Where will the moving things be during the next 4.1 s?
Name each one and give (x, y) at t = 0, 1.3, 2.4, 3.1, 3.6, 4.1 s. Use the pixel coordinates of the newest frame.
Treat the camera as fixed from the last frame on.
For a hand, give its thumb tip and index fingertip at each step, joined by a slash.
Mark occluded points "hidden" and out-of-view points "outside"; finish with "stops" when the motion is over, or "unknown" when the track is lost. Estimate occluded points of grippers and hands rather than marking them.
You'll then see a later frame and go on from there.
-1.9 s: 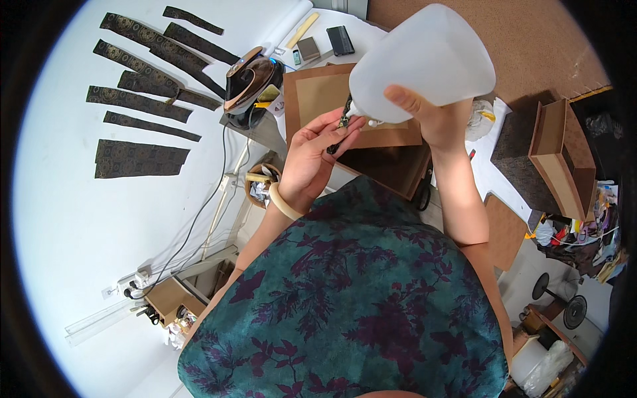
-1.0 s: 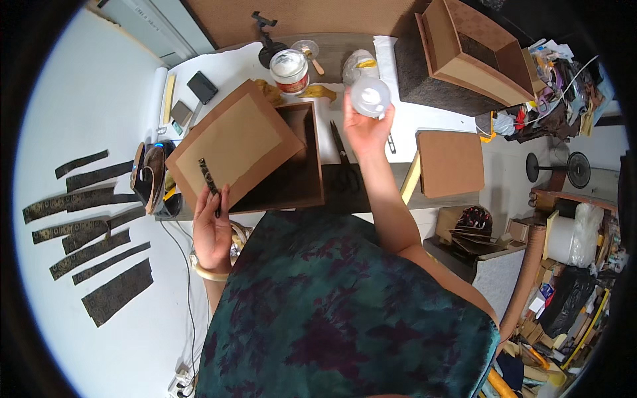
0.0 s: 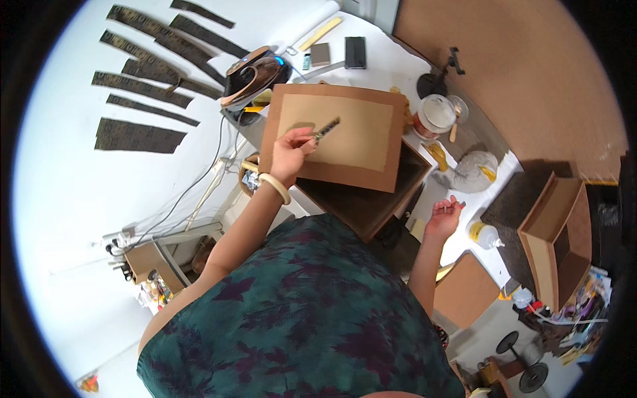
small dark patterned fabric strip: (321, 132) (252, 105) (324, 127) stops
blue-handled paintbrush: hidden (308, 49) (353, 134) (360, 134) (356, 137) (378, 141)
left hand: (313, 142)/(312, 130) (242, 117)/(245, 111) (313, 127)/(315, 123) stops
right hand: (459, 204)/(453, 197) (314, 57)/(319, 55) (353, 131)/(353, 133) (361, 130)/(363, 134) (358, 133)/(359, 136) (368, 133)/(369, 137)

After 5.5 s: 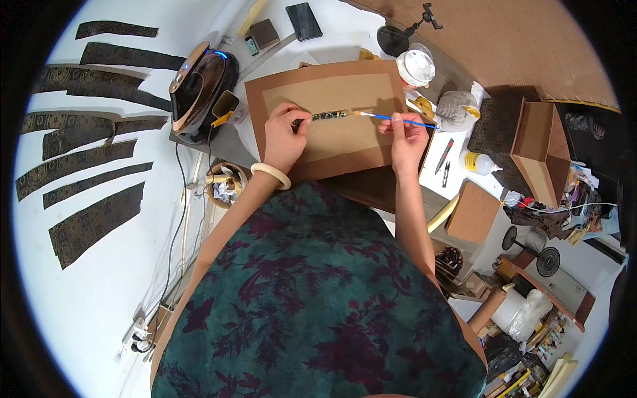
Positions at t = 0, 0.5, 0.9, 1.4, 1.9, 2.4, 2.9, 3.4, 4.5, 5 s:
small dark patterned fabric strip: (322, 116) (323, 116) (323, 117) (325, 115) (322, 115) (330, 123) (335, 128) (318, 113) stops
blue-handled paintbrush: (395, 119) (386, 119) (371, 113) (393, 119) (414, 129) (391, 149) (396, 147) (359, 135) (373, 121) (384, 112)
left hand: (306, 121)/(309, 117) (308, 121)/(309, 117) (309, 120)/(311, 116) (309, 120)/(310, 116) (306, 118)/(305, 112) (323, 141)/(316, 134) (323, 135)/(317, 130) (307, 124)/(304, 123) stops
right hand: (386, 113)/(387, 117) (374, 113)/(375, 116) (367, 108)/(368, 113) (385, 113)/(385, 117) (408, 121)/(405, 110) (359, 146)/(364, 144) (383, 142)/(374, 141) (355, 137)/(355, 130) (370, 117)/(366, 116) (380, 110)/(376, 109)

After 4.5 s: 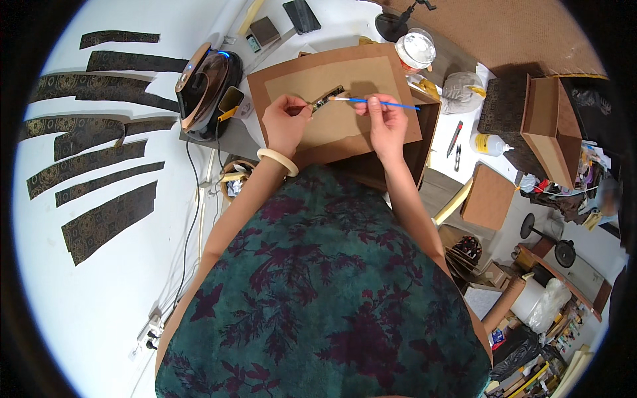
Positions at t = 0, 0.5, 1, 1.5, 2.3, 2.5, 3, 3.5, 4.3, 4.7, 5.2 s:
small dark patterned fabric strip: (320, 101) (322, 101) (334, 101) (340, 118) (369, 142) (368, 141) (359, 135) (354, 141) stops
blue-handled paintbrush: (374, 102) (385, 94) (370, 132) (367, 148) (396, 178) (395, 176) (383, 174) (380, 174) (377, 170) (376, 169) (381, 171)
left hand: (310, 108)/(305, 107) (310, 107)/(305, 108) (329, 120)/(319, 116) (340, 151)/(338, 140) (334, 129)/(333, 130) (352, 139)/(349, 144) (355, 144)/(353, 146) (336, 146)/(341, 139) (338, 162)/(354, 148) stops
right hand: (371, 99)/(367, 98) (381, 92)/(377, 92) (343, 142)/(361, 140) (340, 156)/(349, 156) (384, 163)/(388, 170) (379, 161)/(386, 167) (363, 159)/(371, 168) (362, 161)/(369, 173) (360, 162)/(369, 172) (357, 160)/(368, 169) (368, 161)/(372, 170)

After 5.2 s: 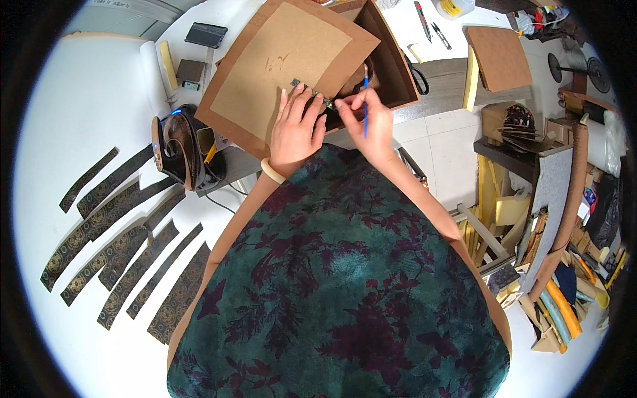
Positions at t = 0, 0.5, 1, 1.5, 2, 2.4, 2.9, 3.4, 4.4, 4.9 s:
blue-handled paintbrush: (365, 100) (379, 103) (363, 104) (363, 105) (374, 103) (363, 105) (363, 105) (362, 104) (356, 101) (353, 98)
right hand: (345, 101)/(357, 105) (346, 97)/(356, 94) (336, 108)/(344, 107) (337, 107)/(343, 108) (346, 102)/(348, 101) (339, 108)/(346, 108) (338, 107)/(344, 105) (341, 106)/(342, 103) (339, 102)/(340, 100) (327, 107)/(338, 105)

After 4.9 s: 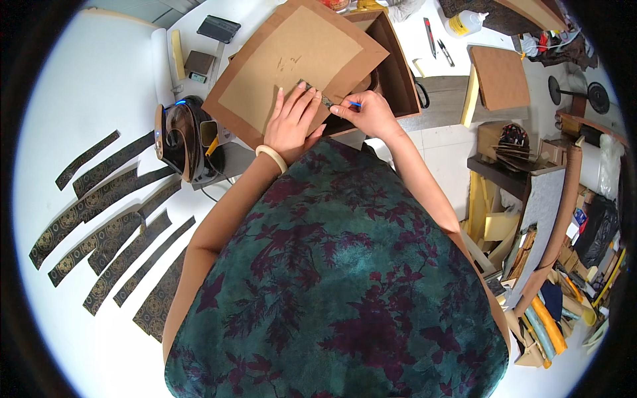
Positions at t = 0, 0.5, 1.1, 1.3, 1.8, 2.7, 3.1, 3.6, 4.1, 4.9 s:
blue-handled paintbrush: (357, 104) (357, 101) (256, 38) (195, 85) (190, 78) outside outside outside outside hidden
left hand: (322, 127)/(324, 96) (322, 125)/(321, 93) (308, 115)/(303, 97) (273, 121)/(265, 119) (235, 174)/(238, 175) (218, 169)/(230, 176) (221, 173)/(223, 177) (226, 186)/(226, 188) (252, 215)/(263, 219) (287, 218)/(276, 222)
right hand: (332, 111)/(342, 110) (331, 110)/(347, 109) (253, 40)/(259, 40) (202, 93)/(197, 89) (194, 71)/(195, 69) outside outside outside outside outside

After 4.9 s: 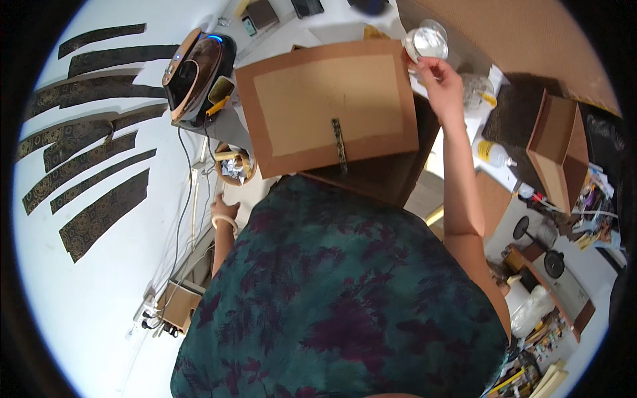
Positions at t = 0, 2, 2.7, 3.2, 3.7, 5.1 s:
left hand: (235, 200)/(223, 198) (235, 127)/(243, 135) (262, 129)/(262, 128) (334, 159)/(342, 137) (329, 163)/(341, 139) (318, 153)/(320, 137)
right hand: (417, 64)/(415, 61) (357, 160)/(368, 164) (344, 155)/(358, 142) (342, 147)/(357, 136) (341, 141)/(348, 131) (388, 142)/(391, 147)

